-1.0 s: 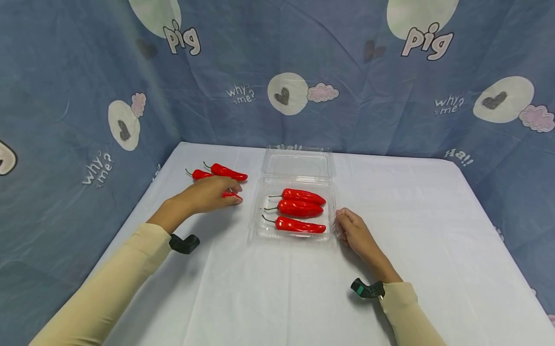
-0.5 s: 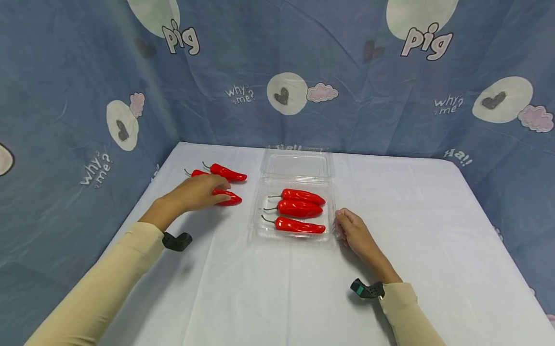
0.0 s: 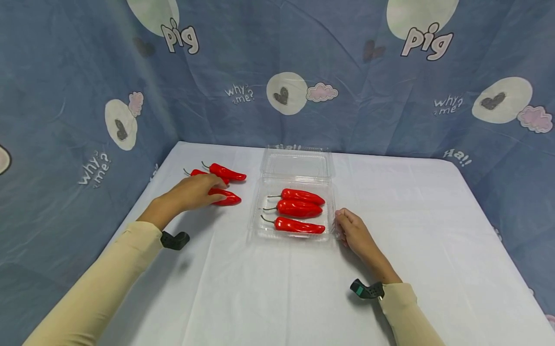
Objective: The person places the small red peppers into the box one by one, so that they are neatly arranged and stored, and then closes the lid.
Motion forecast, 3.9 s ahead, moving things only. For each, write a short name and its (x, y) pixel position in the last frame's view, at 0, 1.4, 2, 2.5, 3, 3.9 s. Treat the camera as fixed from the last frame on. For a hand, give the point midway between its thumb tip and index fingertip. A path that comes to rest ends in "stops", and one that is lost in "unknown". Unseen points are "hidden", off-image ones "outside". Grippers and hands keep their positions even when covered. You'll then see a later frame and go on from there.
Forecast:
small red pepper: (224, 197) (221, 200) (219, 199) (220, 194) (223, 192) (241, 188)
left hand: (217, 194) (217, 203) (215, 201) (217, 196) (219, 194) (237, 190)

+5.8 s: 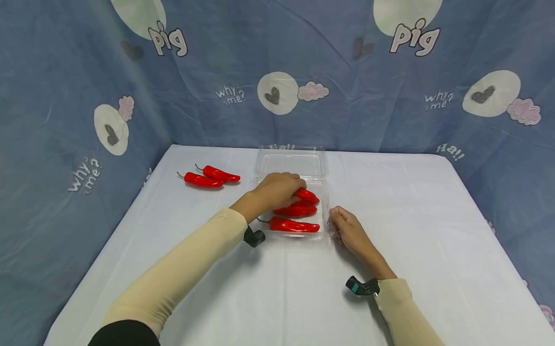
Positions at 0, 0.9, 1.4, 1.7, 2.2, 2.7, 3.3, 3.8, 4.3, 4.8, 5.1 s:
small red pepper: (203, 181) (203, 181) (203, 181) (203, 181) (203, 181) (203, 181) (203, 181) (206, 187) (205, 190) stops
left hand: (293, 197) (293, 200) (287, 199) (281, 192) (261, 184) (230, 179) (205, 182) (202, 188) (202, 191) (204, 193) (207, 192)

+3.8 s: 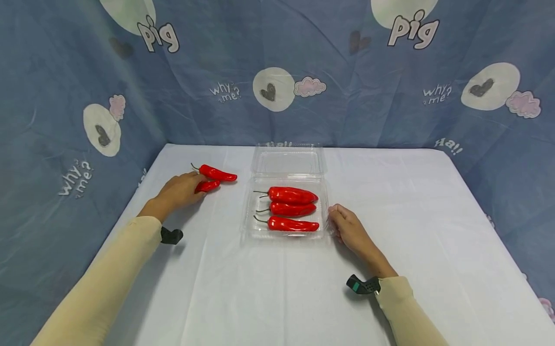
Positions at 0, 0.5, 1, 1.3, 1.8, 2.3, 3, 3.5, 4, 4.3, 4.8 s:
small red pepper: (202, 187) (202, 190) (202, 190) (205, 191) (209, 192) (224, 188) (252, 190) (277, 195) (293, 202) (297, 207) (299, 210)
left hand: (198, 188) (198, 191) (200, 193) (203, 192) (206, 192) (221, 189) (247, 192) (271, 199) (287, 206) (292, 209) (295, 212)

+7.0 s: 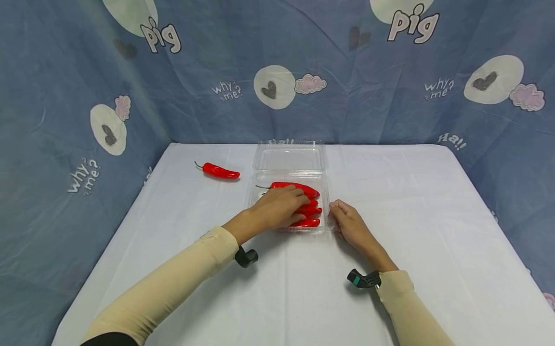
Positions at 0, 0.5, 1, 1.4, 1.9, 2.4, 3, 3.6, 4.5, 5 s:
left hand: (298, 211) (293, 207) (286, 203) (280, 200) (272, 195) (261, 189) (246, 180) (229, 172) (215, 172) (217, 174)

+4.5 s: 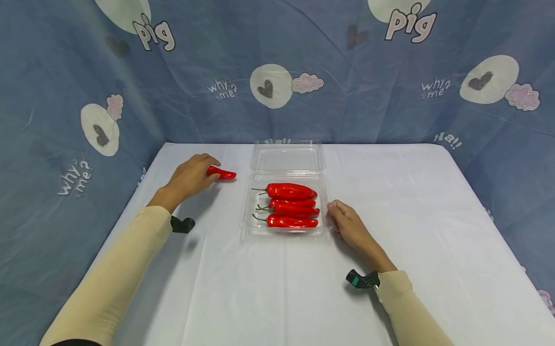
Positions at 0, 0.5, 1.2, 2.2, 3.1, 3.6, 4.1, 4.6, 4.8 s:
small red pepper: (218, 173) (218, 173) (220, 178) (218, 181) (214, 184) (214, 185) (218, 186) (223, 185) (226, 185)
left hand: (211, 172) (213, 174) (213, 179) (210, 181) (206, 185) (206, 187) (209, 186) (216, 186) (219, 185)

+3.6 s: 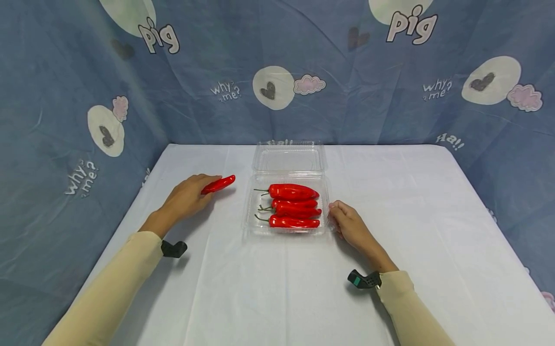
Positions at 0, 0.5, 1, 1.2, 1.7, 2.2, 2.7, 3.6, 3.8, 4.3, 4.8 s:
small red pepper: (217, 185) (221, 186) (226, 185) (229, 185) (236, 187) (244, 189) (251, 192) (279, 201) (285, 203) (294, 211) (298, 215)
left hand: (208, 187) (212, 186) (219, 186) (222, 186) (228, 187) (236, 190) (244, 193) (269, 204) (272, 206) (282, 211) (289, 216)

